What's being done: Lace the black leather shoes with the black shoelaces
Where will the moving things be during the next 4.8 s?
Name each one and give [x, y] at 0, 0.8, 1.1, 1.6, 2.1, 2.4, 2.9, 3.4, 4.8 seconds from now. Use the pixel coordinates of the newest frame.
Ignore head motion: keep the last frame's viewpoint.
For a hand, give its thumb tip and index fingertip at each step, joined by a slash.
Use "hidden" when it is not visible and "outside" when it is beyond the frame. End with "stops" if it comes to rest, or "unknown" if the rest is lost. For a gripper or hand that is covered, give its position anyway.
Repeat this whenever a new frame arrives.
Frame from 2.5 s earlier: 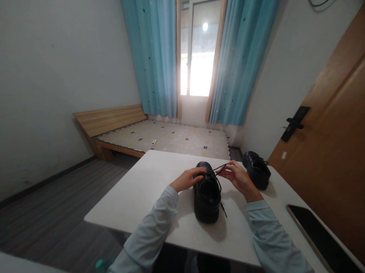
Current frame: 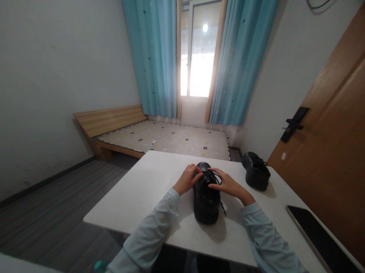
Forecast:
left hand: [203, 174]/[201, 175] [203, 173]/[201, 174] [204, 174]/[203, 175] [200, 168]/[201, 167] [203, 176]/[201, 176] [202, 171]/[201, 174] [202, 171]/[198, 174] [203, 171]/[198, 173] [199, 175]/[196, 177]

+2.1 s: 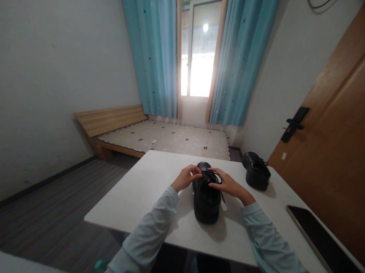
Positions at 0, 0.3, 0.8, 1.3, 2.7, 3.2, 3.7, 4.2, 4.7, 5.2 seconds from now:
black shoelace: [207, 175] [207, 175] [206, 174] [205, 174] [204, 175] [201, 170] [198, 168] [198, 167] [205, 176] [208, 174]
left hand: [203, 175]/[200, 175] [202, 170]/[200, 173] [202, 170]/[198, 173] [203, 170]/[198, 173] [199, 175]/[196, 176] [194, 163]/[193, 166] [192, 160]/[189, 164] [190, 160]/[190, 166] [197, 167]/[189, 182] [200, 176]/[200, 172]
right hand: [209, 185]/[207, 170] [209, 185]/[207, 170] [210, 185]/[207, 169] [209, 185]/[207, 169] [210, 185]/[208, 169] [210, 185]/[208, 169] [210, 185]/[209, 170] [210, 185]/[209, 171] [216, 171]/[212, 171] [213, 174]/[214, 174]

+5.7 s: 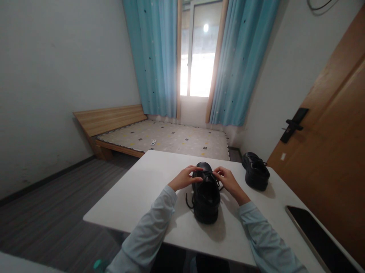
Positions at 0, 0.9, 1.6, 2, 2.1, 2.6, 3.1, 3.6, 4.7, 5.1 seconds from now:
black shoelace: [210, 175] [211, 174] [211, 174] [213, 174] [213, 174] [216, 172] [216, 171] [217, 172] [219, 170] [222, 168]
left hand: [203, 180]/[204, 171] [203, 181]/[204, 171] [199, 173]/[203, 171] stops
right hand: [212, 172]/[214, 174] [212, 172]/[215, 169] [214, 173]/[213, 170] [215, 173]/[214, 175] [215, 173]/[215, 175] [221, 169]/[220, 171] [221, 166]/[219, 170] [221, 166]/[222, 170] [224, 166]/[227, 167] [232, 161]/[236, 164]

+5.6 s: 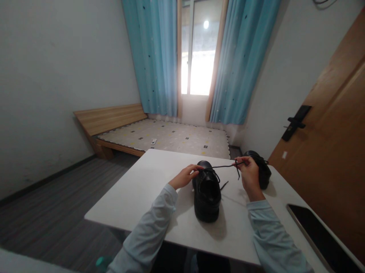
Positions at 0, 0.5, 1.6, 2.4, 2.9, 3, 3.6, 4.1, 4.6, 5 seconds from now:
black shoelace: [226, 166] [219, 178] [212, 172] [205, 170] [206, 169] [206, 168] [216, 166] [216, 166] [206, 172] [207, 174]
left hand: [199, 172]/[203, 169] [199, 173]/[203, 169] [199, 167]/[198, 170] [199, 172]/[199, 170] [200, 170]/[200, 170] [201, 168]/[200, 170] [198, 165]/[195, 163] [197, 164]/[194, 163] [205, 176]/[203, 172] [207, 179]/[205, 174]
right hand: [236, 158]/[239, 160] [224, 179]/[217, 173] [208, 178]/[207, 166] [209, 177]/[207, 174] [211, 172]/[210, 171] [212, 171]/[211, 171] [224, 163]/[224, 164] [224, 163]/[225, 165] [206, 178]/[204, 171] [208, 178]/[206, 174]

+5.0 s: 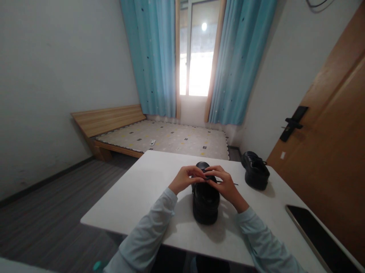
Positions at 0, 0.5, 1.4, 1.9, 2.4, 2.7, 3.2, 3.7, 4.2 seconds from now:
black shoelace: [205, 176] [221, 170] [213, 173] [198, 170] [194, 165] [195, 170] [190, 170] [189, 172] [189, 173]
left hand: [205, 181]/[203, 176] [198, 168]/[197, 168] [196, 172]/[196, 172] [195, 170]/[195, 170] [193, 165]/[192, 166] [194, 171]/[195, 171] [183, 171]/[184, 171] unknown
right hand: [207, 179]/[204, 175] [230, 160]/[227, 159] [215, 169]/[211, 166] [200, 181]/[199, 170] [200, 182]/[200, 175] stops

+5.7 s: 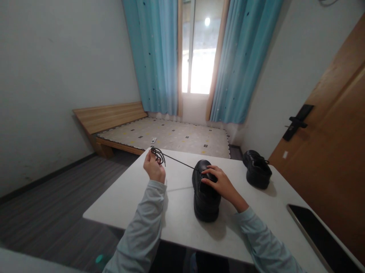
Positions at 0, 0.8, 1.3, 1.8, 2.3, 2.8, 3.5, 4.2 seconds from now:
black shoelace: [160, 156] [187, 169] [187, 164] [163, 167] [157, 162] [162, 161] [153, 159] [153, 159]
left hand: [154, 149]/[154, 150] [192, 171]/[191, 171] [191, 164]/[190, 167] [169, 160]/[169, 161] [162, 163]/[167, 157] [165, 163]/[167, 160] [180, 159]/[183, 158] [211, 187]/[212, 185]
right hand: [203, 179]/[202, 174] [201, 177]/[200, 170] [202, 176]/[202, 166] [213, 168]/[206, 168] [209, 176]/[204, 170] [207, 177]/[203, 171] [206, 176]/[205, 172] [209, 175]/[205, 172]

